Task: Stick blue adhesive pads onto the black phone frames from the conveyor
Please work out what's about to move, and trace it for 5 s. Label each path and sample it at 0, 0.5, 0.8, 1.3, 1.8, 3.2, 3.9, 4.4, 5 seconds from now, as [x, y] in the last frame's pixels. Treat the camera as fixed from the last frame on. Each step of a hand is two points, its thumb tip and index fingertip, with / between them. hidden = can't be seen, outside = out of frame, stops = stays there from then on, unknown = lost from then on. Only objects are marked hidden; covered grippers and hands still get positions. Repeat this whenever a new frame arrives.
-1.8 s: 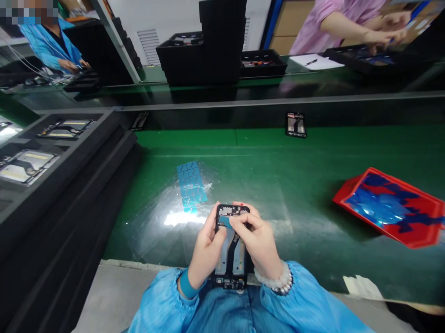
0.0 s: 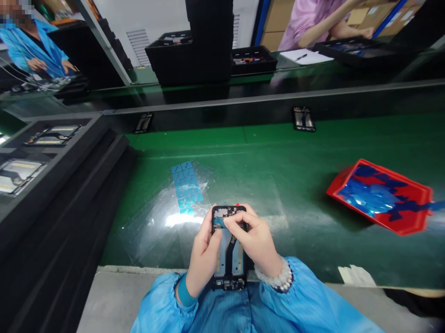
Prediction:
black phone frame: [229, 248] [229, 249] [231, 249] [233, 251] [234, 251] [234, 255] [239, 263] [238, 253] [232, 250]
small blue adhesive pad: [219, 222] [220, 223] [220, 225] [220, 225] [220, 226] [226, 226] [229, 234] [234, 220] [231, 216]
left hand: [218, 226]/[215, 206] [218, 221]/[220, 209] [218, 221]/[220, 213] [219, 222]/[219, 214] [219, 223]/[217, 214] [219, 224]/[220, 206] [225, 247]/[224, 205] [230, 231]/[229, 211] [225, 227]/[223, 208]
right hand: [226, 220]/[226, 228] [227, 220]/[226, 228] [228, 222]/[225, 227] [231, 225]/[226, 227] [232, 227]/[226, 228] [232, 223]/[238, 208] [230, 233]/[235, 218] [240, 218]/[239, 204] [238, 224]/[230, 219]

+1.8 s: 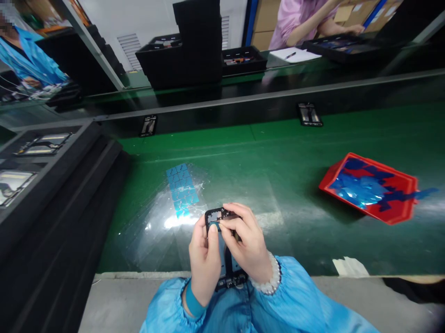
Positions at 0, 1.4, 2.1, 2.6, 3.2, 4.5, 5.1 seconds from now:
black phone frame: [226, 250] [227, 252] [232, 260] [231, 251] [225, 249] [217, 240] [226, 242]
small blue adhesive pad: [215, 227] [220, 226] [224, 234] [228, 219] [224, 216] hidden hidden
left hand: [213, 224]/[212, 214] [213, 224]/[214, 207] [221, 246]/[217, 205] [224, 230]/[224, 211] [219, 227]/[217, 208] [203, 221]/[199, 205] [210, 218]/[211, 208]
right hand: [226, 226]/[220, 228] [226, 222]/[232, 207] [225, 232]/[229, 218] [233, 217]/[233, 204] [231, 223]/[223, 218] [389, 171]/[392, 181] [239, 247]/[233, 243]

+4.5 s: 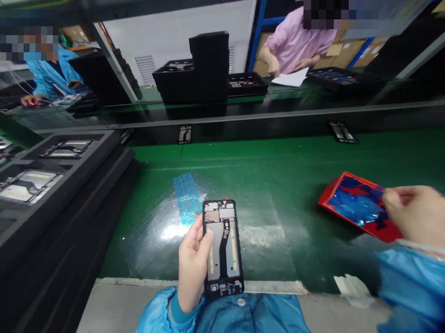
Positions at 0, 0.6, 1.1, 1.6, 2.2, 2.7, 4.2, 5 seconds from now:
black phone frame: [222, 248] [231, 250] [237, 256] [226, 244] [242, 139] [256, 135] stops
black phone frame: [185, 134] [185, 134] [185, 134] [185, 134] [185, 134] [186, 124] [247, 210] [247, 210]
small blue adhesive pad: hidden hidden hidden hidden hidden hidden [187, 216] [219, 230]
left hand: [210, 228]/[205, 214] [216, 226]/[217, 216] [221, 226]/[216, 221] [207, 217]/[203, 210] [192, 215]/[192, 205] unknown
right hand: [383, 192]/[387, 201] [243, 257]/[236, 253] [251, 264]/[245, 261] [232, 241]/[233, 247] [239, 136]/[241, 136] [192, 136]/[198, 133] [191, 220]/[189, 221] [222, 234]/[221, 238]

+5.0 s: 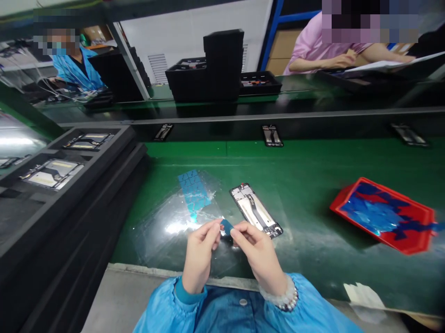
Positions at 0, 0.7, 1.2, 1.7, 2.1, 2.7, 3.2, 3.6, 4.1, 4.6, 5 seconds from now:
black phone frame: [255, 210] [252, 209] [244, 253] [245, 262] [245, 262] [246, 264] [246, 264] stops
small blue adhesive pad: [227, 227] [244, 230] [257, 232] [238, 229] [238, 229] [238, 231] [239, 232] [240, 233] [238, 235] [237, 238] [236, 240]
left hand: [219, 223]/[224, 222] [220, 217]/[212, 204] [234, 228]/[229, 210] [237, 236]/[232, 218] [238, 237]/[233, 219] [239, 241]/[232, 221] [240, 243]/[230, 223] [240, 245]/[229, 223] [238, 237]/[234, 226] [235, 235]/[233, 228] [234, 236]/[232, 230]
right hand: [229, 231]/[228, 235] [247, 227]/[260, 206] [264, 235]/[262, 240] [245, 225]/[248, 237] [244, 225]/[247, 238] [246, 227]/[247, 238] [247, 228]/[247, 238] [249, 230]/[249, 240] [247, 233]/[247, 243] [250, 238]/[248, 244] [247, 240]/[244, 245]

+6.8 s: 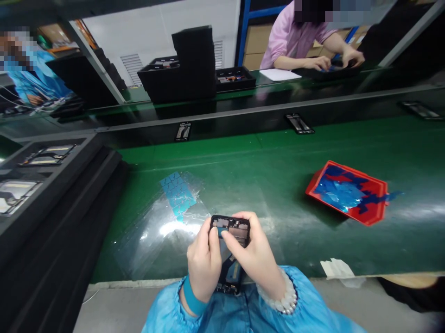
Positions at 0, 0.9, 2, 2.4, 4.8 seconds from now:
black phone frame: [229, 255] [226, 258] [227, 256] [221, 246] [256, 127]
black phone frame: [183, 131] [183, 131] [183, 131] [183, 131] [205, 128]
left hand: [214, 231]/[212, 216] [217, 240]/[215, 215] [216, 241]/[212, 217] [204, 225]/[195, 206] [186, 219]/[192, 213]
right hand: [226, 231]/[233, 219] [227, 228]/[229, 215] [220, 228]/[217, 231] [367, 183]/[364, 188] [201, 130]/[209, 127]

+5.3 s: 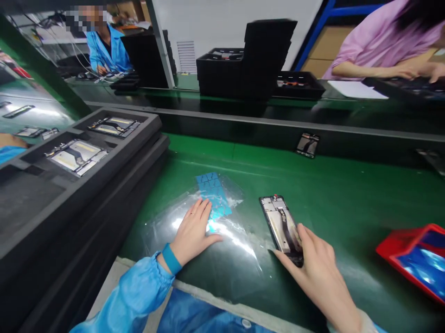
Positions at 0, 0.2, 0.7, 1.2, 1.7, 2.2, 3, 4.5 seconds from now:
black phone frame: [282, 228] [286, 230] [286, 230] [286, 230] [286, 230] [277, 241] [273, 293] [276, 297]
small blue adhesive pad: hidden hidden hidden [245, 246] [253, 265] [318, 239] [270, 256] [271, 265]
left hand: [222, 238]/[213, 205] [217, 235]/[213, 211] [215, 231]/[218, 217] [235, 246]/[241, 238] [245, 249]/[249, 250] [261, 239]/[248, 220] [272, 264]/[267, 238] [269, 260]/[270, 254]
right hand: [278, 249]/[295, 224] [250, 244]/[247, 235] [209, 223]/[207, 224] [257, 252]/[252, 258] [264, 272]/[261, 281] [276, 268]/[313, 241] [281, 257]/[277, 266] [282, 267]/[280, 273]

